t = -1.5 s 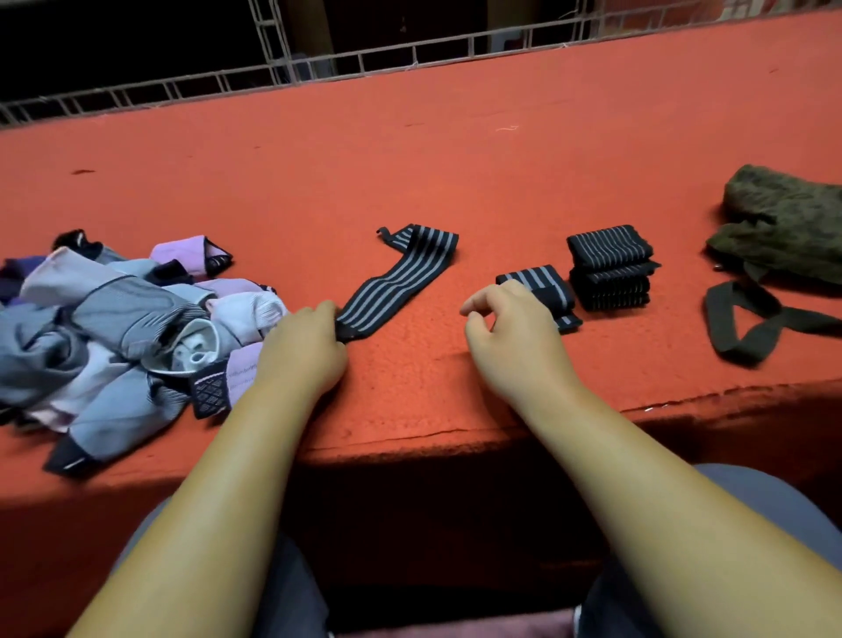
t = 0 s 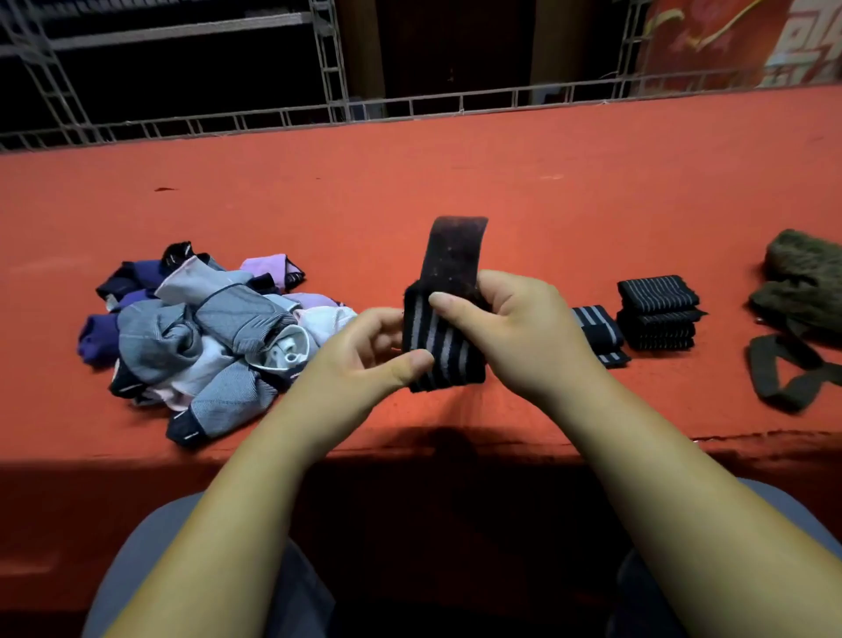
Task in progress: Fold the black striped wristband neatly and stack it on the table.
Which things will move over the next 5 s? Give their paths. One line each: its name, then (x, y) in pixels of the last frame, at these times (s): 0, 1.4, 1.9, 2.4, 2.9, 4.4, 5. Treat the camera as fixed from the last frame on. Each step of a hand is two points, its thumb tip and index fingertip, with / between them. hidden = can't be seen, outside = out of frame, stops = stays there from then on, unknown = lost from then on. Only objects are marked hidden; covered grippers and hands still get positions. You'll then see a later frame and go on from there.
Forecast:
black wristband with grey stripes: (445, 329) (481, 394) (481, 413) (482, 417) (481, 423) (477, 409) (478, 396)
left hand: (430, 359)/(421, 331) (454, 300)/(462, 295) (453, 334)/(462, 325) (459, 334)/(461, 332) (454, 346)/(456, 330) (449, 376)/(455, 360) (465, 376)/(466, 368)
right hand: (440, 297)/(449, 314) (502, 320)/(487, 331) (505, 335)/(482, 341) (506, 332)/(481, 335) (490, 350)/(471, 363) (494, 360)/(483, 366) (495, 363)/(482, 364)

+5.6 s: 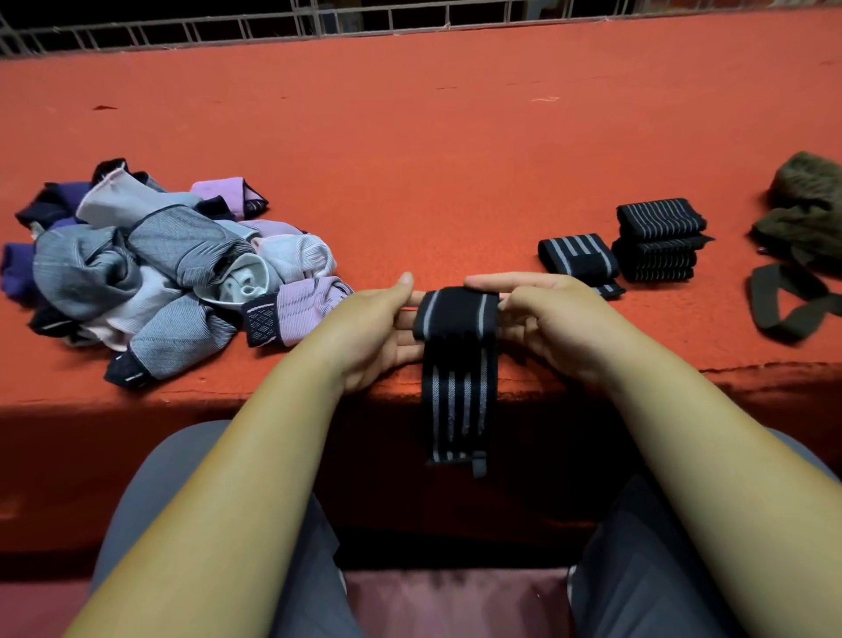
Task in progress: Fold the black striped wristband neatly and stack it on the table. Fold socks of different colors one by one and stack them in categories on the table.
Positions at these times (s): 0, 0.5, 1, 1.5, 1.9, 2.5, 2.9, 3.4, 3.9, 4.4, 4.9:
black wristband with grey stripes: (458, 349) (455, 344) (455, 334) (459, 307) (456, 332) (466, 285) (541, 251) (578, 240) stops
black and purple patterned sock: (293, 312) (293, 312) (293, 312) (293, 312) (293, 312) (293, 312) (293, 312) (293, 312) (293, 312) (310, 295) (327, 278)
left hand: (420, 282)/(444, 307) (432, 292)/(450, 285) (438, 322)/(431, 264) (422, 289)/(438, 277) (446, 313)/(458, 302) (453, 302)/(460, 294) (524, 273)/(532, 260) (560, 254)/(555, 253) (549, 269)/(548, 264) (359, 289)/(376, 258) (319, 288)/(315, 292)
right hand: (505, 309)/(468, 290) (482, 304)/(455, 291) (478, 299)/(468, 289) (487, 301)/(465, 279) (505, 305)/(462, 277) (493, 292)/(485, 281) (580, 250)/(587, 258) (622, 254)/(611, 241) (625, 269)/(624, 249) (479, 292)/(461, 292) (416, 304)/(405, 301)

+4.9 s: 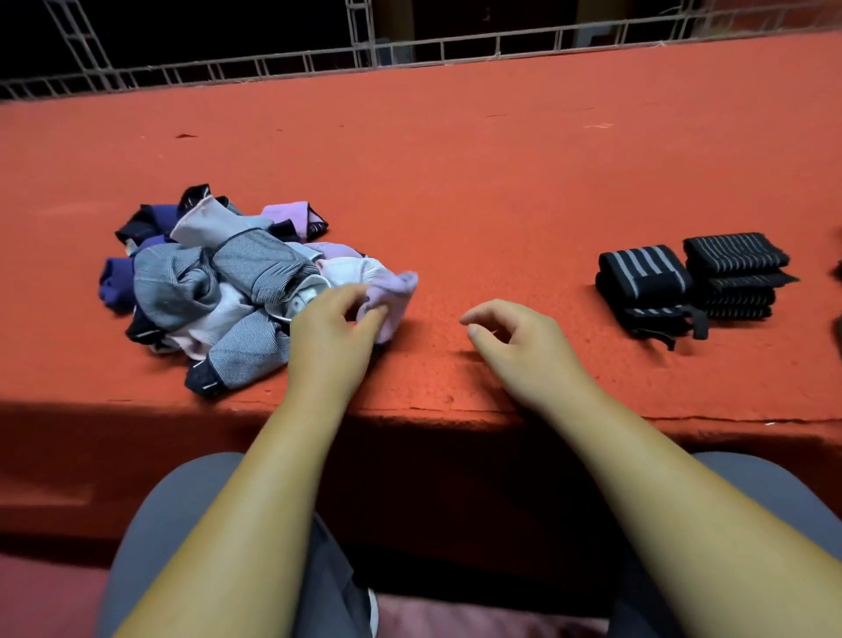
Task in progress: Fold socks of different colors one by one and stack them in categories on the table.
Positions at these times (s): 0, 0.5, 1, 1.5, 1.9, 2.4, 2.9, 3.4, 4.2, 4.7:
black and purple patterned sock: (385, 300) (466, 304) (474, 321) (485, 291) (475, 333) (466, 377) (489, 358) (493, 379) (490, 369) (491, 346)
left hand: (380, 310)/(376, 314) (486, 332)/(438, 286) (430, 290)/(433, 297) (361, 276)/(363, 271) (406, 257)/(404, 265) (446, 283)/(452, 264) (462, 329)/(472, 312) (453, 331)/(469, 311) (470, 337)/(467, 316) (465, 331)/(466, 310)
right hand: (473, 330)/(462, 326) (503, 314)/(502, 295) (520, 319)/(519, 299) (610, 283)/(590, 278) (587, 321)/(573, 348) (505, 333)/(504, 335) (522, 320)/(515, 305) (543, 337)/(516, 321) (514, 338)/(501, 343) (522, 338)/(505, 312)

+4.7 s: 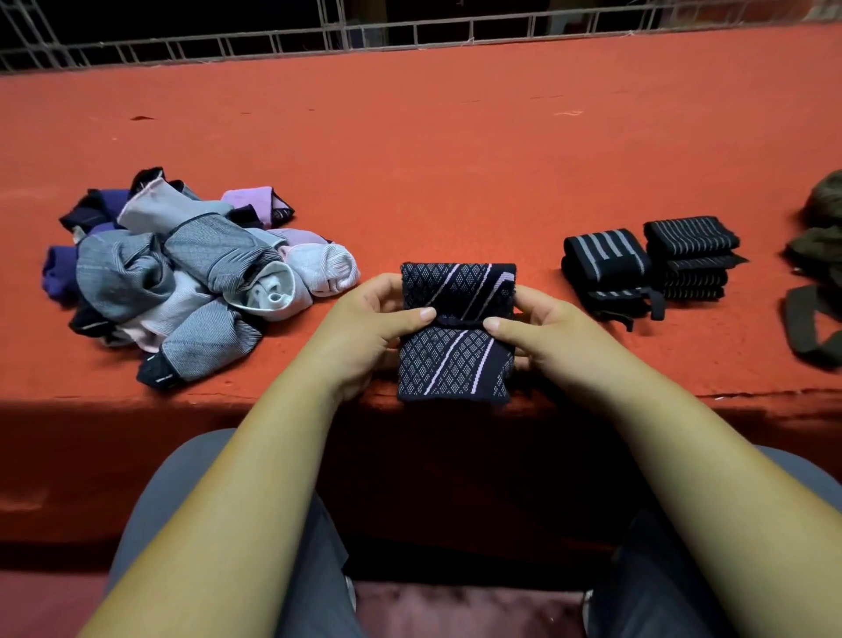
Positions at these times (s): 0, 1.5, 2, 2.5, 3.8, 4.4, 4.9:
black and purple patterned sock: (457, 332) (475, 273) (480, 202) (477, 229) stops
light pink sock: (321, 267) (321, 267) (321, 267) (321, 267) (455, 298) (447, 295) (446, 257)
left hand: (431, 317)/(432, 296) (436, 298)/(428, 286) (441, 257)/(450, 237) (433, 263)/(435, 243) (423, 280)/(437, 261) (397, 279)/(404, 288) (344, 238)/(340, 234)
right hand: (488, 323)/(470, 297) (514, 295)/(525, 278) (508, 258)/(494, 232) (503, 266)/(491, 254) (479, 299)/(476, 285) (493, 287)/(496, 298) (539, 260)/(536, 268)

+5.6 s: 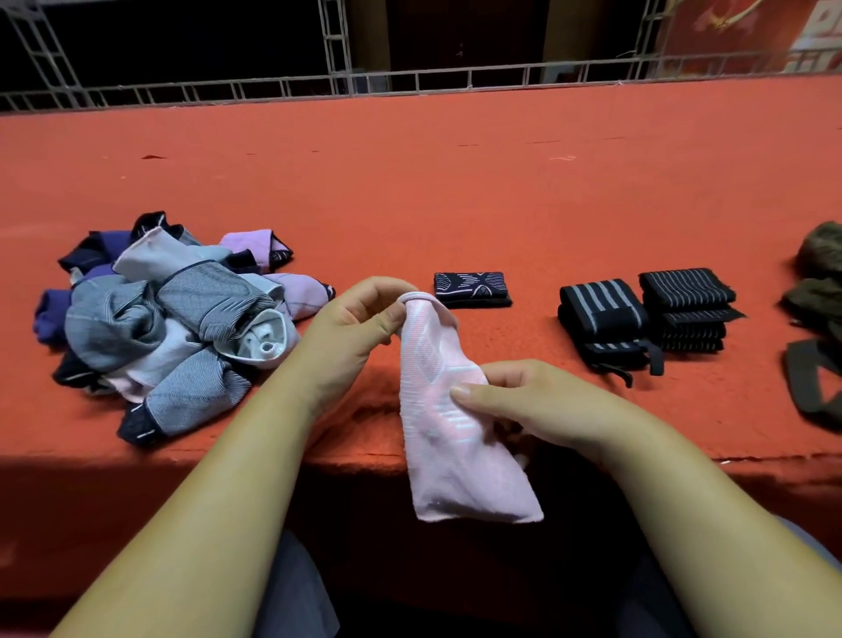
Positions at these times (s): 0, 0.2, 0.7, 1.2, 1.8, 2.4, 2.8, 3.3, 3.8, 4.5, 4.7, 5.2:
light pink sock: (454, 414) (455, 419) (444, 428) (454, 437) (461, 431) (464, 393) (458, 388) (459, 408) (463, 387) (464, 378) (460, 372) (457, 343)
left hand: (407, 299)/(417, 298) (404, 299)/(414, 310) (420, 296)/(403, 330) (455, 348)/(458, 335) (442, 345)/(429, 328) (435, 355)/(441, 341) (422, 348)/(434, 327) (417, 337)/(430, 324) (438, 356)/(438, 342) (411, 323)/(441, 359) (436, 360)/(443, 344) (433, 353)/(427, 345)
right hand: (454, 389)/(460, 414) (461, 361)/(470, 397) (462, 364)/(470, 372) (470, 341)/(472, 363) (485, 337)/(497, 326) (487, 341)/(475, 341) (502, 350)/(474, 325) (495, 347)/(493, 351) (478, 361)/(467, 357) (524, 361)/(478, 347) (494, 354)/(471, 326) (485, 342)/(485, 334)

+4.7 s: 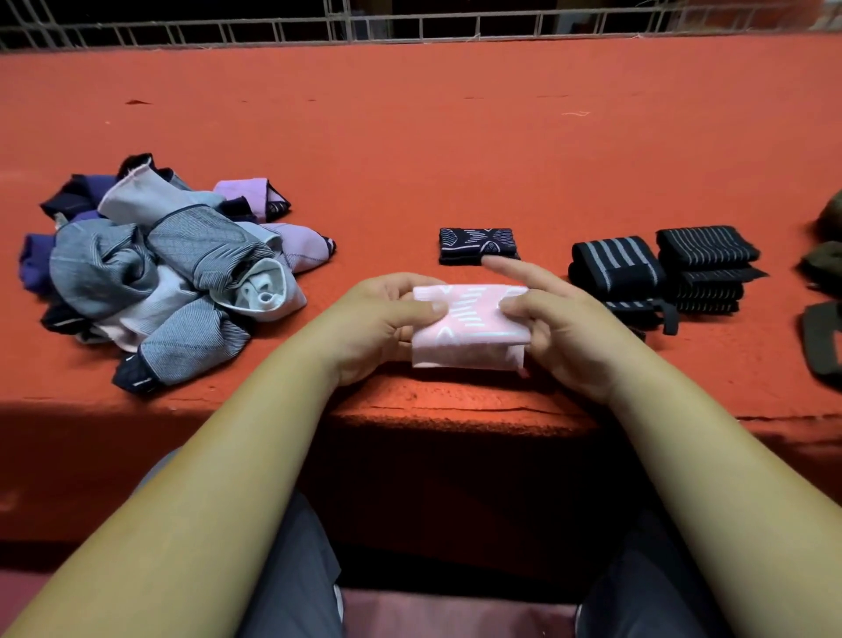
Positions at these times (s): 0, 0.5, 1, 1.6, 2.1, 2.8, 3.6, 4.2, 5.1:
light pink sock: (470, 325) (467, 295) (474, 238) (481, 226) stops
pale grey-white sock: (263, 289) (263, 289) (263, 289) (263, 289) (263, 289) (236, 297) (404, 288) (406, 248) (408, 268)
left hand: (444, 314)/(450, 298) (439, 308)/(434, 300) (432, 255)/(437, 245) (438, 273)/(442, 237) (437, 270)/(445, 242) (309, 292)/(318, 265) (416, 329)/(397, 321) (285, 240)/(281, 240) (318, 237)/(318, 253)
right hand: (505, 308)/(481, 279) (495, 296)/(495, 289) (511, 258)/(507, 251) (512, 273)/(510, 245) (511, 273)/(508, 251) (477, 301)/(454, 297) (423, 290)/(426, 296) (539, 269)/(518, 271) (514, 298)/(503, 284)

